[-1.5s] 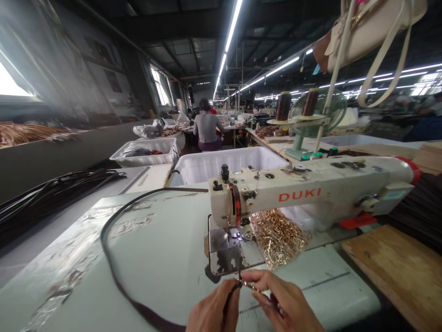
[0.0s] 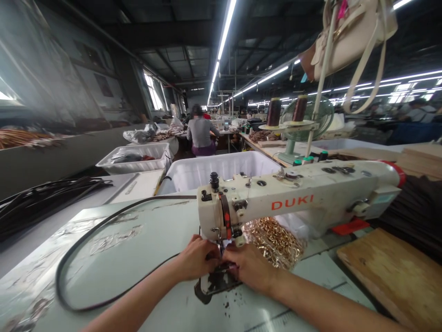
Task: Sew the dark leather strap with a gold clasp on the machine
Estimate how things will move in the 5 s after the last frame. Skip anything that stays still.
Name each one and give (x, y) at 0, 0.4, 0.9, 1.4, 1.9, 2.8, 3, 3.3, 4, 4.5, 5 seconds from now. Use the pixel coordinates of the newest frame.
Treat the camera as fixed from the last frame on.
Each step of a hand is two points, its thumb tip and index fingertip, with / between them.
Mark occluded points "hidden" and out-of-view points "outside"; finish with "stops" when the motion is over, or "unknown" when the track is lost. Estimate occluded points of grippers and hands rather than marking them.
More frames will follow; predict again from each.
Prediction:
dark leather strap: (73, 249) (82, 237) (86, 234) (96, 226) (111, 217) (141, 206) (131, 208) (127, 208) (123, 210) (126, 208) (124, 210)
gold clasp: (224, 263) (223, 262) (226, 263) (232, 269) (229, 265) (228, 265) (228, 265) (228, 265) (228, 266) (223, 263) (223, 261)
left hand: (216, 260)/(218, 264) (215, 257)/(216, 260) (216, 264)/(223, 259) (215, 262)/(224, 258) (215, 263)/(224, 256) (213, 258)/(224, 248) (216, 254)/(228, 244) (214, 256)/(227, 247) (217, 256)/(225, 254) (216, 253)/(225, 251) (216, 250)/(220, 251)
right hand: (226, 267)/(220, 267) (225, 259)/(222, 263) (226, 260)/(223, 259) (252, 259)/(248, 257) (232, 258)/(229, 261) (233, 267)/(230, 263) (233, 260)/(227, 258) (235, 257)/(229, 256) (234, 256)/(229, 255) (234, 251)/(237, 256) (237, 251)/(232, 251)

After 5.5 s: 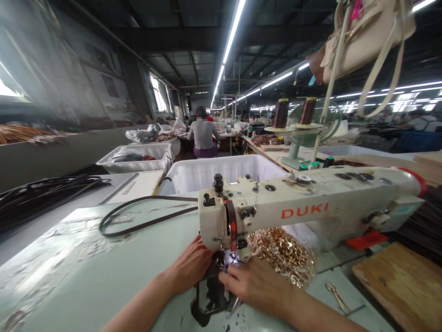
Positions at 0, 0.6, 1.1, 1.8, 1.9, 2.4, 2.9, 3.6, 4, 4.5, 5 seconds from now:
dark leather strap: (106, 219) (82, 222) (68, 227) (84, 229) (86, 225) (96, 220) (94, 222) (99, 224) (131, 234) (121, 276) (118, 282)
left hand: (213, 254)/(219, 260) (213, 254)/(220, 258) (210, 255)/(218, 254) (214, 261)/(218, 256) (216, 262)/(219, 256) (214, 262)/(217, 258) (213, 257)/(217, 253) (215, 255)/(216, 250) (226, 302)/(222, 322) (209, 262)/(220, 258) (213, 262)/(216, 259)
right hand: (231, 282)/(227, 280) (240, 282)/(227, 272) (236, 284)/(225, 263) (238, 258)/(235, 252) (238, 255)/(236, 250) (241, 251)/(240, 254) (241, 252)/(240, 258) (238, 253)/(240, 257) (229, 256)/(229, 248) (236, 268)/(229, 256) (231, 267)/(224, 253)

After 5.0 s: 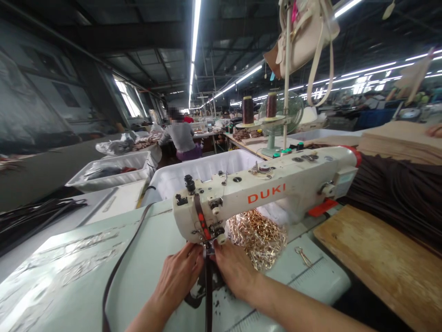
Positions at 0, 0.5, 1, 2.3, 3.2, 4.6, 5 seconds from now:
dark leather strap: (107, 290) (105, 297) (103, 311) (223, 297) (222, 296) (223, 298) (218, 285)
left hand: (199, 254)/(203, 251) (194, 254)/(204, 252) (206, 280)/(205, 252) (220, 321)/(215, 262) (221, 331)/(217, 266) (222, 329)/(219, 269) (207, 290)/(217, 268)
right hand: (216, 254)/(210, 244) (215, 252)/(209, 247) (220, 257)/(224, 245) (217, 270)/(222, 270) (222, 269)/(221, 268) (226, 272)/(226, 273) (222, 274)/(223, 273)

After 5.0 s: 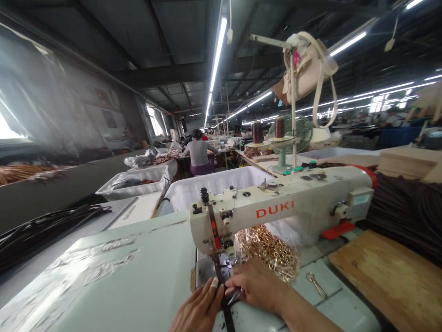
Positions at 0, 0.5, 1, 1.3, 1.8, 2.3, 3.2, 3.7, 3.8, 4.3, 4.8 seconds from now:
dark leather strap: (225, 306) (227, 318) (226, 317) (227, 315) (227, 317) (227, 316) (227, 313) (226, 310) (226, 310) (222, 290) (218, 273)
left hand: (213, 312)/(225, 286) outside/(221, 282) outside/(220, 282) outside/(220, 283) outside/(219, 283) outside/(221, 284) outside/(223, 286) outside/(222, 286) outside/(223, 287) outside/(227, 288) (221, 290)/(219, 272)

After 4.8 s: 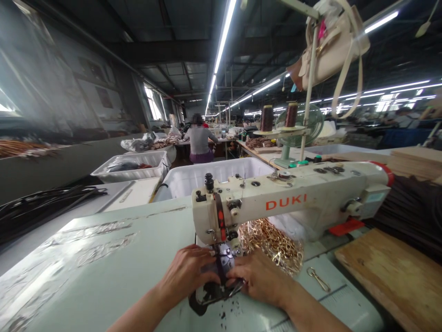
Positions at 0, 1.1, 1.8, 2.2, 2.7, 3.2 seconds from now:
dark leather strap: (219, 263) (213, 250) (209, 253) (172, 229) (178, 215) hidden
left hand: (222, 280)/(220, 261) (215, 256)/(218, 244) (214, 252)/(215, 252) (193, 274)/(213, 253) (199, 261)/(213, 258) unknown

